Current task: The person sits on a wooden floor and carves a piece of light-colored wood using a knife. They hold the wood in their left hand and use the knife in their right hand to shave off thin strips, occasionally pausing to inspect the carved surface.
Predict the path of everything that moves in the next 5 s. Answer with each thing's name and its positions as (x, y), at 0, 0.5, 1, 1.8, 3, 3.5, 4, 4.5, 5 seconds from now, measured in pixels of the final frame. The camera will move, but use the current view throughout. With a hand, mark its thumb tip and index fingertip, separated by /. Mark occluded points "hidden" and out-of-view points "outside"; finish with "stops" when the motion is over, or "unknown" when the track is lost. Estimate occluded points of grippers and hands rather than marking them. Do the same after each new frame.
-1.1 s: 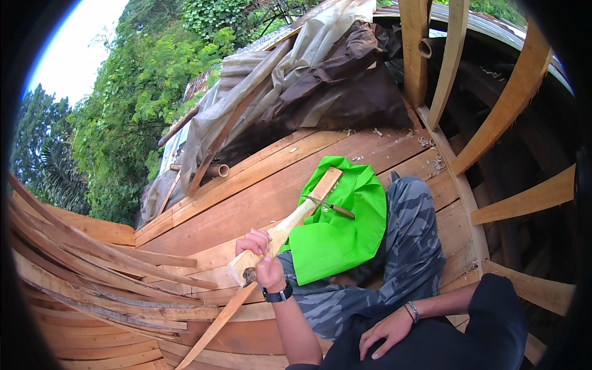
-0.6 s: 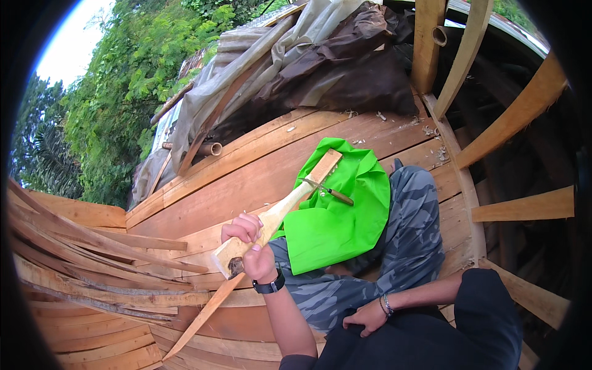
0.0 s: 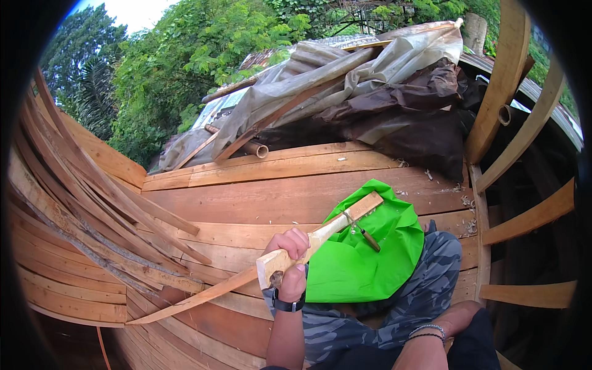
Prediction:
small black remote with cord: hidden hidden hidden (380, 283) (369, 303) stops
left hand: (304, 267)/(292, 255) (297, 257)/(285, 244) (287, 262)/(276, 251) (280, 263)/(269, 253) (289, 265)/(277, 253) unknown
right hand: outside outside (472, 347)/(478, 324) (391, 281)/(384, 279) (370, 307)/(368, 305) (372, 304)/(370, 303) (371, 304)/(371, 301) (373, 299)/(372, 304) (381, 304)/(351, 313)

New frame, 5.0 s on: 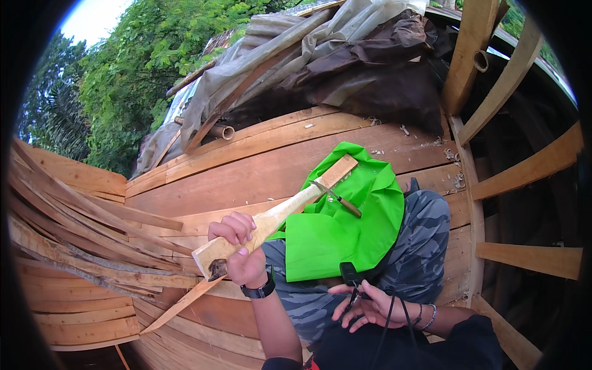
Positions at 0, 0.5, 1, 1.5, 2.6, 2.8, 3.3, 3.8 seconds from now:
light-colored carved wood piece: (278, 214) (270, 215) (270, 216) (276, 220) (294, 224) (291, 225) (310, 219) (316, 217)
curved knife with brown handle: (339, 198) (339, 198) (339, 198) (335, 202) (291, 218) (289, 217) (327, 198) (327, 195)
left hand: (247, 251)/(233, 240) (247, 247)/(235, 238) (253, 247)/(240, 236) (250, 254)/(237, 245) (249, 283)/(236, 277) (247, 281)/(233, 274) (262, 273)/(247, 267) (271, 271)/(256, 262)
right hand: (361, 279)/(332, 291) outside outside/(385, 362) (344, 219)/(339, 204) (311, 224)/(318, 219) (302, 232)/(309, 226) (326, 214)/(334, 210) (327, 212)/(333, 211)

